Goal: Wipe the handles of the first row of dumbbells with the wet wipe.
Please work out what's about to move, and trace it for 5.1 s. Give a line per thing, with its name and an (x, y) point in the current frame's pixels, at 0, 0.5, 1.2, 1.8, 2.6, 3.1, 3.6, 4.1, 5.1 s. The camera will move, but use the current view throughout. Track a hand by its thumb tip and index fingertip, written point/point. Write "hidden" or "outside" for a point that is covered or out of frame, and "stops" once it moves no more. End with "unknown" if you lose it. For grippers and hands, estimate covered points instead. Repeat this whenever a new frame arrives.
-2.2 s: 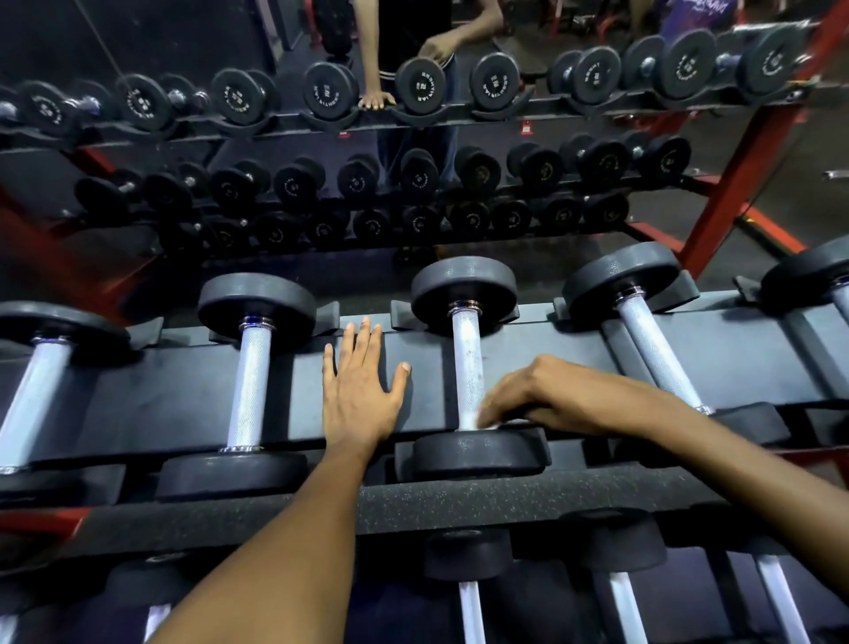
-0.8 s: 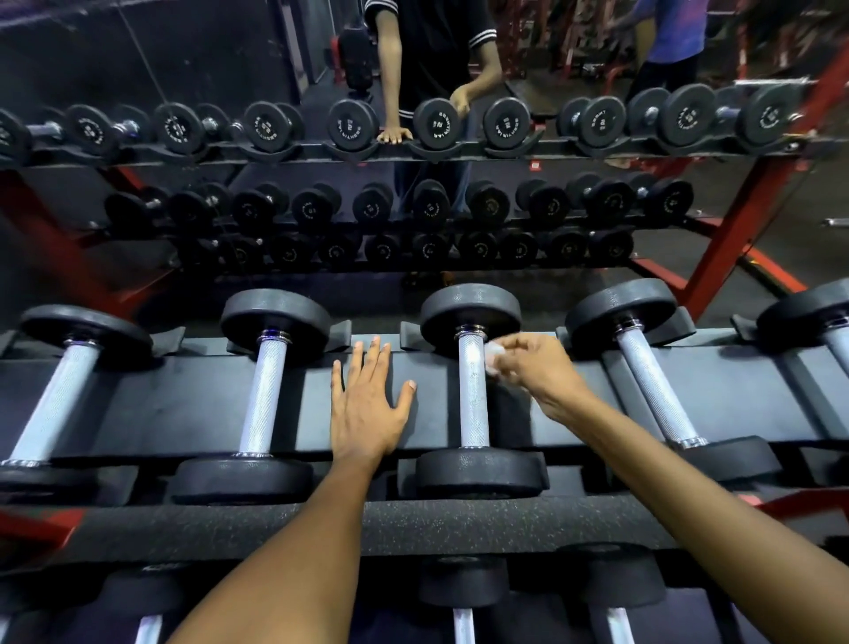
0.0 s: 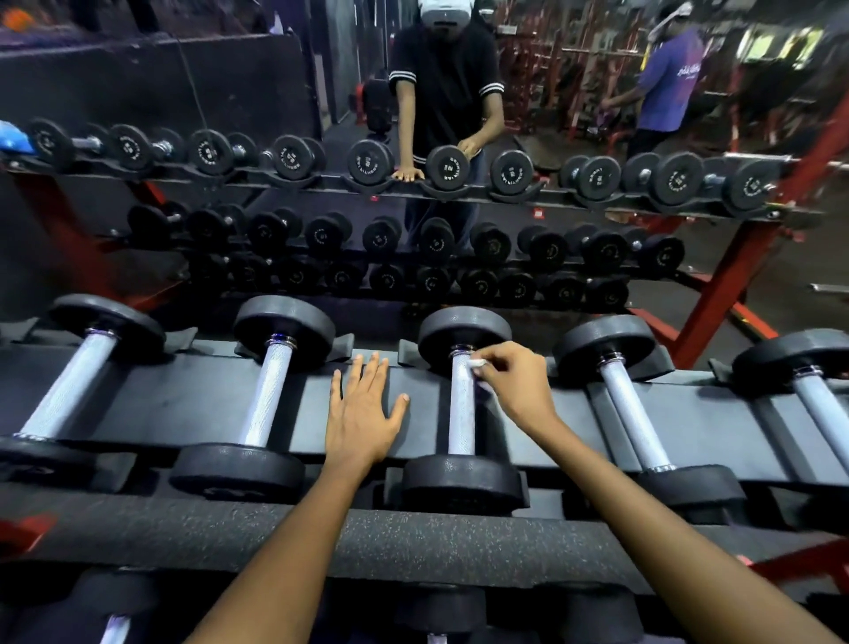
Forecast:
white wet wipe: (478, 365) (448, 424) (446, 430) (455, 433) (445, 416) (452, 360) (473, 379) (481, 368) (431, 372)
right hand: (476, 370)/(469, 363) (476, 425)/(449, 417) (475, 424)/(453, 425) (474, 424)/(452, 436) (481, 414)/(450, 413) (482, 369)/(456, 355) (479, 375)/(472, 367) (470, 358)/(472, 351) (448, 365)/(437, 365)

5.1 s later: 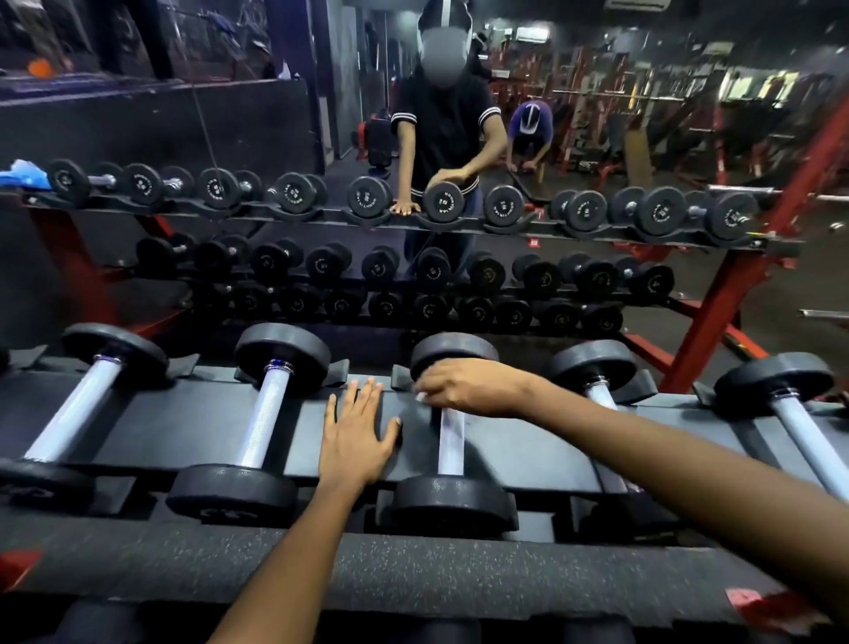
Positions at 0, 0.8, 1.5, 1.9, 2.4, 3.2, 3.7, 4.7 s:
white wet wipe: (422, 396) (437, 392) (470, 399) (466, 395) hidden hidden (469, 392) (495, 431)
right hand: (438, 389)/(428, 389) (459, 390)/(457, 397) (472, 386)/(481, 375) (454, 382)/(449, 375) (424, 384)/(420, 387) (460, 413)/(460, 413) (461, 384)/(460, 379) (498, 435)/(497, 424)

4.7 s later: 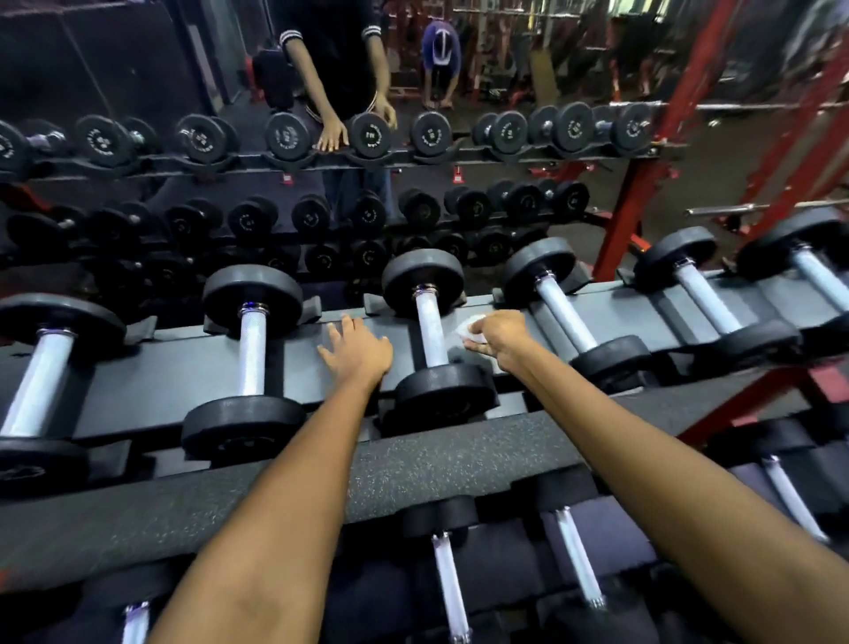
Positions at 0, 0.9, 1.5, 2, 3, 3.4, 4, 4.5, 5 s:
white wet wipe: (471, 329) (598, 327) (568, 356) (600, 337) (601, 344) (606, 338) (532, 261) (577, 239) (582, 236)
black dumbbell with chrome handle: (568, 316) (568, 316) (568, 316) (568, 316) (584, 308) (568, 320) (584, 314) (607, 302) (609, 296)
left hand: (379, 335)/(356, 321) (514, 321)/(484, 299) (522, 321)/(489, 297) stops
right hand: (474, 333)/(473, 322) (596, 333)/(606, 327) (603, 354)/(578, 364) (601, 347)/(605, 351) (610, 329)/(588, 341) (617, 332)/(599, 336) (537, 249)/(534, 253) (588, 237)/(575, 235) (597, 237)/(581, 233)

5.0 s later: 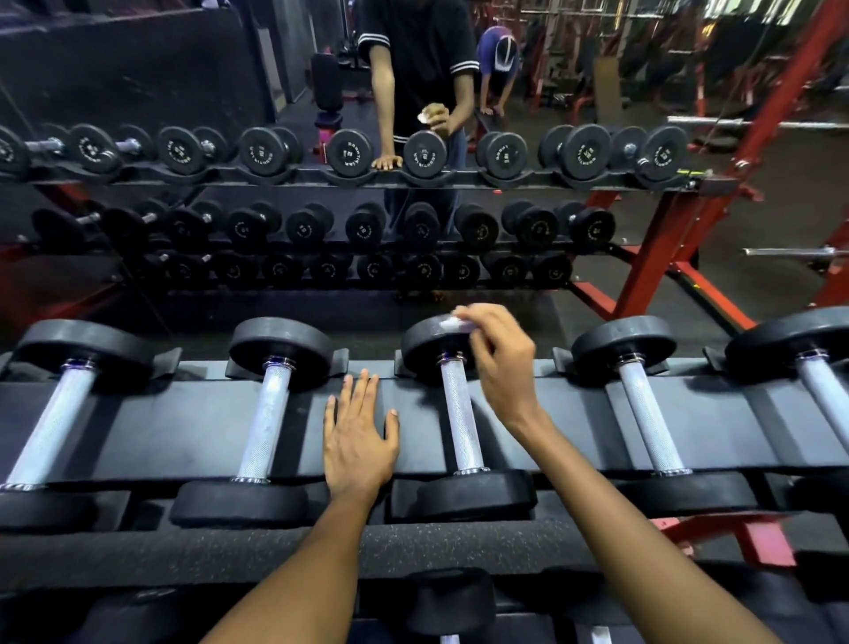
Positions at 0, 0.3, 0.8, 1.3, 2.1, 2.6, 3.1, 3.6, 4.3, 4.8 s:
white wet wipe: (458, 323) (477, 441) (457, 381) (473, 452) (457, 408) (452, 386) (440, 445) (421, 389) (462, 423) (495, 451)
right hand: (477, 327)/(456, 318) (479, 422)/(469, 417) (464, 395)/(442, 384) (473, 440)/(455, 436) (465, 398)/(450, 395) (452, 398)/(439, 384) (461, 415)/(437, 418) (449, 392)/(424, 392) (443, 434)/(450, 431) (513, 432)/(485, 445)

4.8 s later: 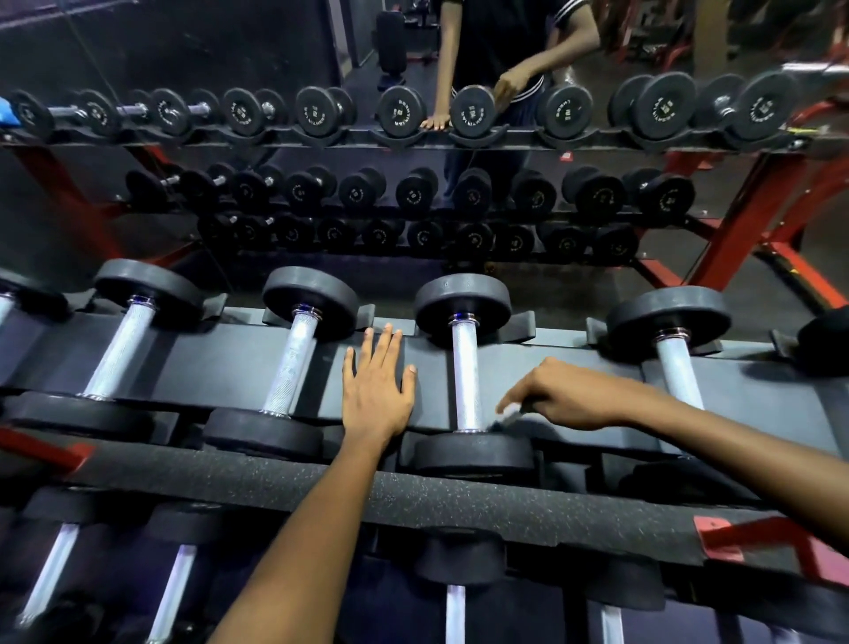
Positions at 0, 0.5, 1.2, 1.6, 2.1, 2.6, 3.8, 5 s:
white wet wipe: (507, 414) (459, 413) hidden hidden (474, 329) (477, 315) (495, 331) (483, 341)
right hand: (527, 397)/(497, 408) (483, 418)/(466, 415) (446, 323)/(448, 319) (436, 318)/(442, 317) (447, 322)/(449, 319) (465, 313)/(467, 315) (508, 337)/(499, 339) (482, 349)/(480, 342)

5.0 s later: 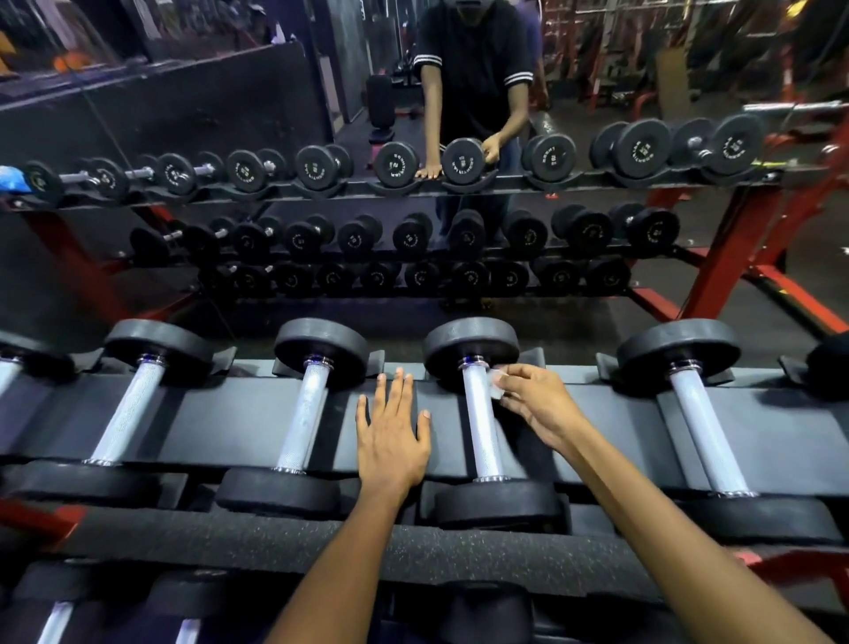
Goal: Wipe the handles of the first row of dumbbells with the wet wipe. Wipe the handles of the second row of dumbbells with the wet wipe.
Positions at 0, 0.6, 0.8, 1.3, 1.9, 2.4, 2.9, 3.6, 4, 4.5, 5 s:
white wet wipe: (496, 384) (482, 469) (514, 455) (568, 464) outside outside outside outside outside outside outside
left hand: (423, 408)/(404, 368) (422, 408)/(401, 370) (423, 408)/(401, 370) (454, 402)/(466, 380) outside outside outside outside outside outside outside
right hand: (496, 391)/(494, 384) (514, 470)/(498, 470) (528, 458)/(509, 459) (594, 475)/(577, 461) outside outside outside outside outside outside outside

